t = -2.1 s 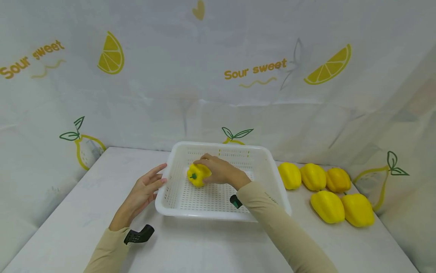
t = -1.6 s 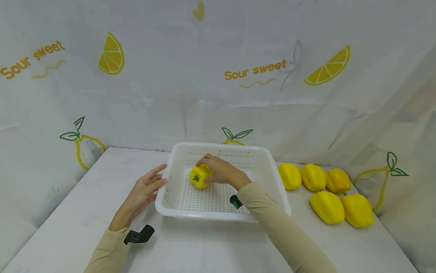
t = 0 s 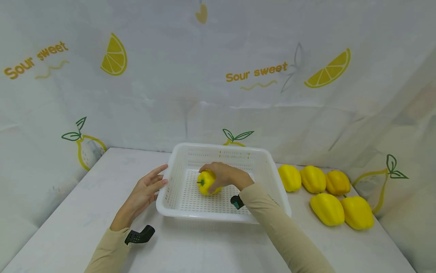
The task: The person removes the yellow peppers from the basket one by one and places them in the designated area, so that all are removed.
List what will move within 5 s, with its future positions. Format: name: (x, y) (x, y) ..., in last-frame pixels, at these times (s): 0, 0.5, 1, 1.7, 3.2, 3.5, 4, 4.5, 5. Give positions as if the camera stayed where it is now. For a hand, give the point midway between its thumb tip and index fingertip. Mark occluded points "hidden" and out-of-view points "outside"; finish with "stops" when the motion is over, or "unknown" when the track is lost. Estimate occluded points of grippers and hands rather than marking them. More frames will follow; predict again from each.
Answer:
yellow bell pepper: (208, 183) (205, 176) (211, 168) (221, 164) (255, 167) (265, 169) (280, 172) (291, 177) (295, 182)
right hand: (209, 183) (206, 176) (211, 168) (222, 162) (257, 163) (267, 165) (284, 167) (296, 171) (300, 176)

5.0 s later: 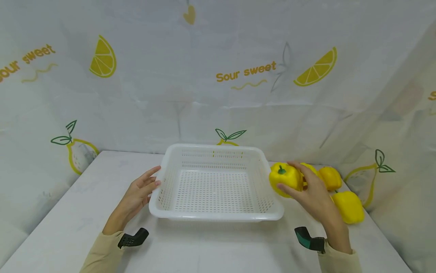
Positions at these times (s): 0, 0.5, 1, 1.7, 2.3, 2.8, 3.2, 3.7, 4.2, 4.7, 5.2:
yellow bell pepper: (286, 180) (289, 185) (292, 188) (293, 194) (292, 198) (293, 204) stops
right hand: (290, 173) (293, 174) (297, 176) (295, 184) (292, 189) (293, 194) stops

